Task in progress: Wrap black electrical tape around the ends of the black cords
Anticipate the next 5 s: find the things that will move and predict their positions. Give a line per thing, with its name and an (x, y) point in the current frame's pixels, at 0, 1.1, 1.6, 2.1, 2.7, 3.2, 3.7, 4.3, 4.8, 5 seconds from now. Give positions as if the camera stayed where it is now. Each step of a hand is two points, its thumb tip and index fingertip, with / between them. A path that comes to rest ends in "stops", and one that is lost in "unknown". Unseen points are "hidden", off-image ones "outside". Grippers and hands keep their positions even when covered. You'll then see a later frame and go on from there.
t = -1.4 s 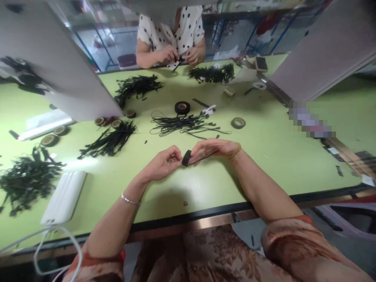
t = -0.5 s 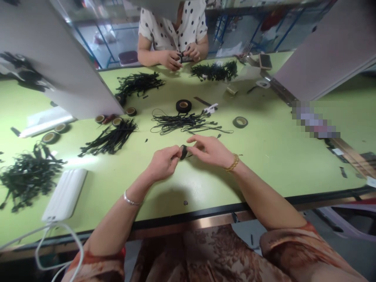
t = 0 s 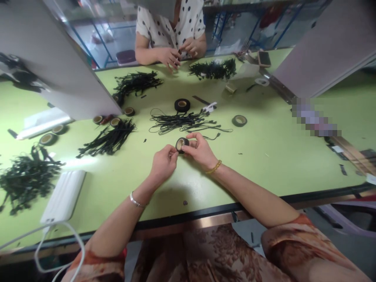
black electrical tape roll: (182, 145) (183, 153) (181, 154) (181, 155) (181, 146) (185, 145) (184, 150) (185, 148) (180, 151) (184, 154)
folded black cord: (179, 153) (175, 151) (174, 151) (174, 150) (187, 146) (188, 155) (177, 155) (176, 148) (182, 147) (187, 151)
right hand: (181, 148)/(188, 139) (181, 146)/(188, 144) (178, 157)/(180, 155) (179, 161)/(180, 157) (188, 140)/(182, 138) (189, 144)/(186, 136) (187, 158)/(183, 140) (189, 155)/(186, 148) (185, 154)/(187, 148) (186, 145)/(190, 143)

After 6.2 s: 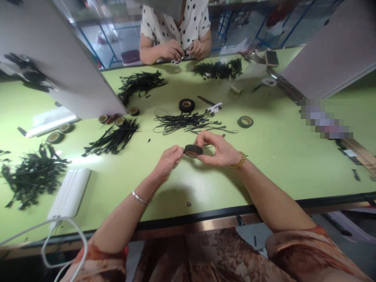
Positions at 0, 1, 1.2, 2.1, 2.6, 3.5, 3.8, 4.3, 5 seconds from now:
black electrical tape roll: (193, 151) (189, 150) (191, 147) (196, 166) (191, 166) (192, 148) (187, 156) (190, 160) (191, 145)
folded black cord: (184, 151) (193, 158) (196, 156) (190, 156) (187, 155) (185, 152) (183, 147) (189, 155) (193, 154)
left hand: (184, 149)/(180, 157) (191, 162)/(187, 165) (190, 162)/(186, 169) (190, 159)/(186, 164) (186, 161)/(187, 162) (184, 152)/(183, 160) (182, 148)/(177, 154) (187, 158)/(183, 163) (189, 159)/(182, 167)
right hand: (196, 158)/(201, 150) (187, 153)/(191, 146) (191, 145)/(200, 137) (188, 150)/(193, 151) (184, 155)/(188, 157) (192, 150)/(199, 141) (190, 163)/(192, 157) (188, 152)/(191, 154) (191, 144)/(200, 139)

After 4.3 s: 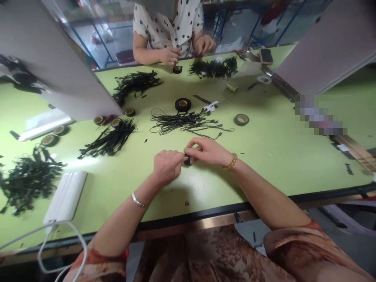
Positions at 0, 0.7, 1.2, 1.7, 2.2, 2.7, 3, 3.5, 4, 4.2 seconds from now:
black electrical tape roll: (187, 160) (187, 145) (189, 156) (190, 159) (184, 155) (186, 151) (190, 146) (183, 152) (185, 150) (187, 151)
folded black cord: (186, 154) (190, 153) (182, 148) (187, 150) (188, 152) (190, 159) (193, 156) (175, 144) (189, 154) (191, 161)
left hand: (185, 158)/(180, 163) (186, 159)/(180, 166) (178, 148)/(176, 160) (181, 155)/(182, 157) (182, 155)/(181, 158) (188, 162)/(184, 166) (185, 159)/(184, 162) (175, 146)/(170, 150) (183, 158)/(183, 159) (188, 163)/(182, 165)
right hand: (185, 151)/(188, 153) (188, 144)/(197, 138) (197, 160)/(197, 153) (192, 152)/(194, 153) (191, 146)/(195, 153) (185, 155)/(189, 146) (188, 148)/(198, 138) (187, 158)/(191, 153) (193, 129)/(185, 140) (184, 148)/(191, 140)

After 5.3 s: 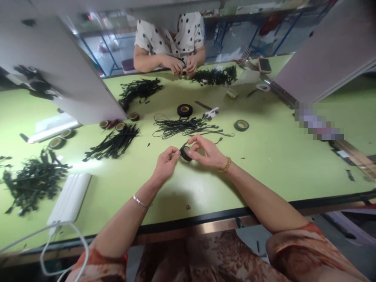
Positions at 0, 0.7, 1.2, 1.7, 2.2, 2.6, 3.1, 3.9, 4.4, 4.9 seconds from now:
folded black cord: (181, 149) (189, 162) (182, 156) (177, 152) (179, 158) (193, 164) (181, 156) (180, 155) (189, 164) (181, 153)
left hand: (181, 152)/(178, 157) (187, 164)/(186, 169) (183, 156)/(180, 165) (179, 149)/(174, 154) (183, 159)/(179, 163) (190, 169)/(186, 174) (183, 157)/(179, 165) (181, 155)/(182, 159) (190, 165)/(185, 170) (182, 151)/(180, 162)
right hand: (186, 153)/(188, 146) (188, 149)/(195, 142) (194, 144)/(201, 141) (187, 155)/(189, 149) (188, 139)/(185, 147) (185, 151)/(195, 144) (189, 151)/(199, 145) (189, 138)/(187, 146) (186, 151)/(195, 144) (193, 146)/(201, 145)

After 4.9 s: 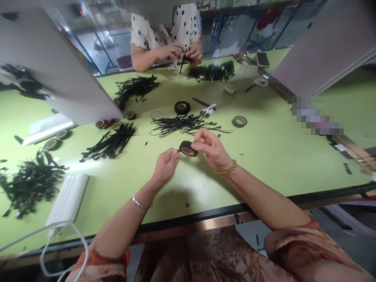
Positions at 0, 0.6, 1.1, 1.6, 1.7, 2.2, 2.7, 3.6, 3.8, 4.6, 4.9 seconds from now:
black electrical tape roll: (189, 149) (188, 156) (182, 154) (186, 157) (187, 159) (189, 150) (186, 152) (187, 160) (188, 162) (184, 158) (180, 157)
folded black cord: (179, 151) (181, 150) (180, 152) (182, 155) (182, 157) (191, 161) (176, 146) (178, 152) (174, 155) (169, 157) (170, 158)
left hand: (180, 149)/(177, 161) (181, 153)/(180, 159) (178, 156)/(179, 155) (182, 159)/(177, 167) (183, 160)/(178, 169) (187, 164)/(183, 168) (174, 150)/(176, 153) (178, 153)/(178, 159) (180, 154)/(176, 160) (178, 154)/(176, 161) (182, 158)/(180, 166)
right hand: (190, 144)/(198, 143) (182, 149)/(186, 151) (184, 151)/(187, 152) (185, 141)/(189, 149) (181, 148)/(185, 153) (185, 147)/(195, 139) (184, 146)/(187, 148) (181, 157)/(180, 155) (180, 159)/(181, 158) (178, 158)/(181, 159) (182, 154)/(183, 157)

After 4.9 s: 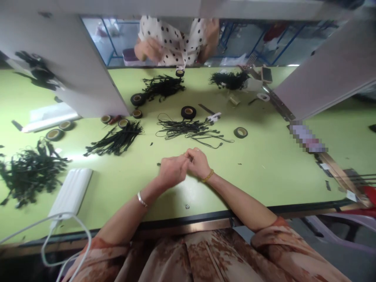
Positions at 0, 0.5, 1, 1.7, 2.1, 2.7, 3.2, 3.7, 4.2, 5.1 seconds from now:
folded black cord: (176, 161) (174, 148) (181, 153) (178, 158) (181, 154) (138, 139) stops
folded black cord: hidden hidden hidden hidden (209, 137) (200, 139) (201, 136) (185, 139) (188, 141) (179, 152)
left hand: (188, 161)/(185, 169) (173, 143)/(173, 151) (182, 149)/(180, 159) (180, 147)/(186, 158) (182, 159)/(183, 161) (141, 137)/(137, 130) (172, 153)/(173, 150) (183, 151)/(187, 151) (178, 150)/(177, 157) (172, 154)/(173, 158)
right hand: (187, 158)/(188, 160) (179, 157)/(177, 151) (185, 147)/(187, 152) (187, 145)/(190, 148) (190, 140)/(195, 146) (204, 140)/(204, 141) (210, 134)/(211, 139) (184, 137)/(186, 133) (196, 130)/(200, 130) (185, 153)/(185, 155)

